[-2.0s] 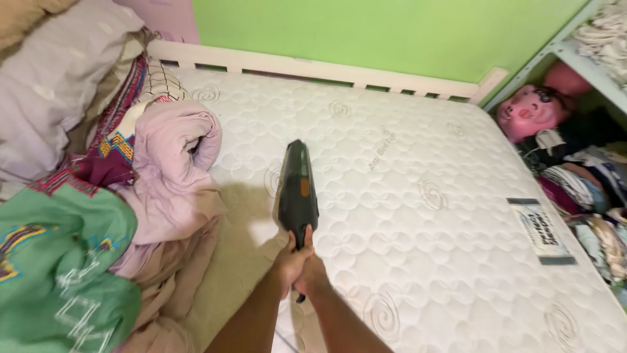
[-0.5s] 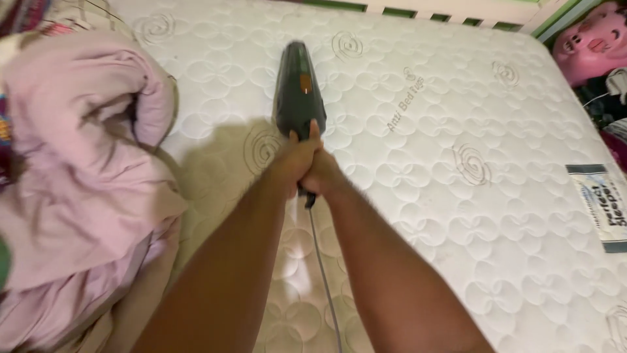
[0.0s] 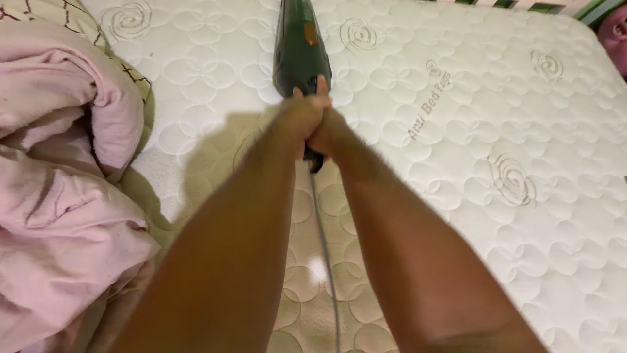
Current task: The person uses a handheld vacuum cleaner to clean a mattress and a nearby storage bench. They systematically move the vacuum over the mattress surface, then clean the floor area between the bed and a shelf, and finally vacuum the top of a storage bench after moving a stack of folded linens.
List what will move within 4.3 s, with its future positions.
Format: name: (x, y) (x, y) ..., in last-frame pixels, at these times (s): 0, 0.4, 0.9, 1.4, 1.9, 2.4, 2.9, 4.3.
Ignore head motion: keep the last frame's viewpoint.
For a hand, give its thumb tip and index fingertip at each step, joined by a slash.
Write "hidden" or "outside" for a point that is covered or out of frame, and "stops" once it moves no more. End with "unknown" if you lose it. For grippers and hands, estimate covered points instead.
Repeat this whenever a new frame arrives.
black handheld vacuum cleaner: (302, 57) (310, 114) (306, 228) (267, 223) (190, 85) (187, 103) (244, 237) (280, 216)
left hand: (328, 103)/(300, 102) (333, 174)/(302, 159) (332, 307)/(300, 275) (326, 308)/(283, 282) (234, 138)/(211, 140) (220, 167)/(205, 162) (285, 323)/(262, 296) (269, 289)/(267, 279)
right hand: (289, 130)/(310, 91) (298, 198)/(326, 160) (295, 331)/(330, 275) (299, 324)/(314, 261) (240, 192)/(238, 124) (229, 211)/(233, 144) outside/(288, 279) (297, 298)/(287, 260)

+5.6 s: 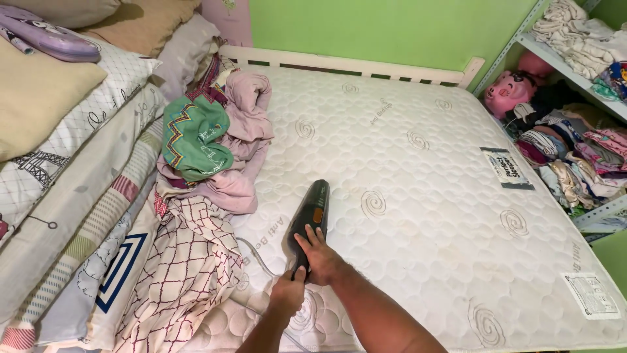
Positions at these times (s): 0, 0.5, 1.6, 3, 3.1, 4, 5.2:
black handheld vacuum cleaner: (310, 223) (311, 201) (318, 203) (329, 177) (328, 170) (345, 184) (359, 226)
left hand: (303, 266)/(304, 280) (313, 243)/(311, 251) (315, 247)/(324, 260) (329, 211)/(331, 228) (329, 201)/(331, 218) (348, 224)/(349, 240) (363, 276)/(365, 298)
right hand: (302, 274)/(298, 233) (315, 245)/(303, 214) (323, 255)/(305, 222) (324, 210)/(315, 194) (325, 202)/(315, 185) (346, 221)/(336, 202) (357, 273)/(348, 249)

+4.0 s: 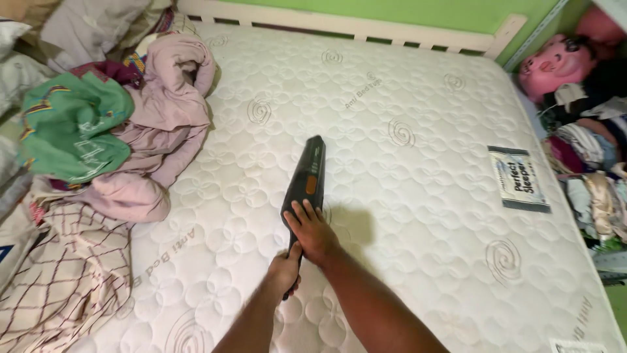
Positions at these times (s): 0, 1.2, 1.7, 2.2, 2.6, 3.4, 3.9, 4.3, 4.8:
black handheld vacuum cleaner: (306, 190) (305, 251) (333, 163) (336, 162) (341, 220) (347, 331) (375, 232) (380, 165) (389, 208)
left hand: (298, 242)/(301, 260) (294, 318)/(296, 343) (329, 206)/(330, 229) (330, 206)/(333, 232) (334, 277)/(336, 306) outside (371, 289)/(375, 326) (381, 207)/(381, 241) (389, 262)/(391, 296)
right hand: (299, 237)/(287, 213) (292, 309)/(283, 279) (326, 205)/(316, 182) (328, 206)/(317, 183) (334, 278)/(322, 247) outside/(319, 352) (365, 288)/(355, 255) (374, 212)/(363, 184) (385, 264)/(373, 232)

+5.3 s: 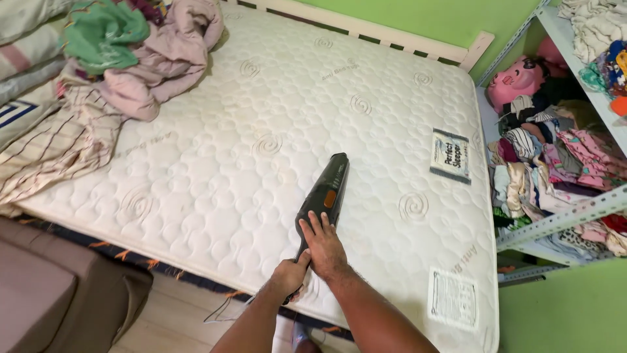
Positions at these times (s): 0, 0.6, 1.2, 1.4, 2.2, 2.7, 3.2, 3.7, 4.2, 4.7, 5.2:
black handheld vacuum cleaner: (323, 200) (335, 202) (369, 140) (375, 120) (384, 153) (382, 213) (386, 230) (392, 175) (382, 140) (389, 176) (342, 228)
left hand: (308, 249)/(305, 280) (315, 257)/(306, 271) (365, 172)/(353, 195) (372, 148)/(366, 173) (381, 192)/(371, 216) (378, 269)/(360, 288) (383, 288)/(362, 307) (392, 218)/(378, 240) (387, 176)/(373, 198) (389, 225)/(370, 244) (325, 285)/(309, 307)
right hand: (310, 252)/(303, 219) (318, 252)/(315, 217) (360, 179)/(355, 151) (366, 158)/(360, 132) (378, 194)/(370, 167) (373, 267)/(365, 232) (375, 285)/(368, 246) (385, 222)/(377, 191) (380, 179)/(372, 154) (374, 223)/(375, 192) (334, 270)/(355, 242)

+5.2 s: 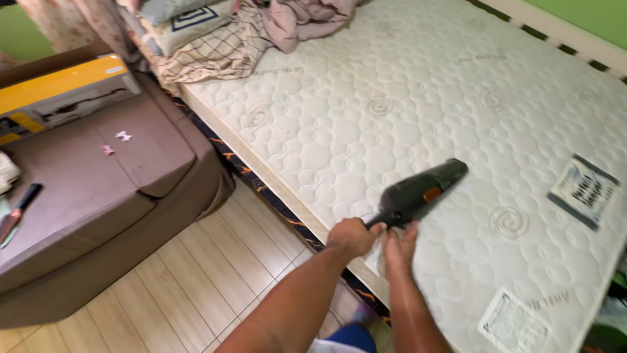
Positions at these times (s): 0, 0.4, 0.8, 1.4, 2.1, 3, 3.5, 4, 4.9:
black handheld vacuum cleaner: (417, 194) (417, 179) (436, 135) (417, 126) (341, 164) (371, 118) (357, 118) (325, 124) (330, 156)
left hand: (385, 226)/(362, 240) (385, 214)/(371, 221) (420, 172)/(407, 188) (397, 165)/(386, 182) (314, 219)/(306, 233) (354, 161)/(345, 181) (329, 163)/(313, 174) (279, 164)/(275, 160) (284, 187)/(284, 184)
right hand: (392, 229)/(422, 217) (383, 200)/(410, 204) (413, 164)/(432, 161) (391, 155)/(421, 157) (311, 195)/(347, 202) (355, 141)/(378, 153) (332, 139)/(354, 150) (377, 146)/(362, 155) (383, 116)/(383, 134)

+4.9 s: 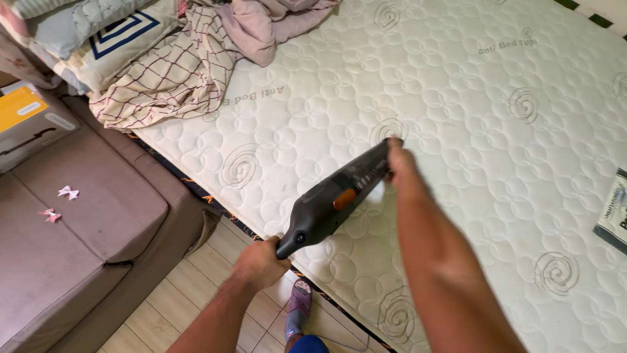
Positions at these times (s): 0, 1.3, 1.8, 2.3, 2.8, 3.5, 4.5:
black handheld vacuum cleaner: (333, 199) (281, 227) (262, 243) (300, 178) (315, 174) (360, 344) outside
left hand: (284, 261)/(281, 250) (240, 308)/(236, 297) (218, 335)/(220, 322) (272, 256)/(268, 254) (306, 253)/(297, 263) outside outside
right hand: (392, 136)/(390, 153) (230, 264)/(280, 222) (221, 283)/(267, 235) (262, 222)/(297, 176) (279, 223)/(309, 173) outside/(353, 348) outside

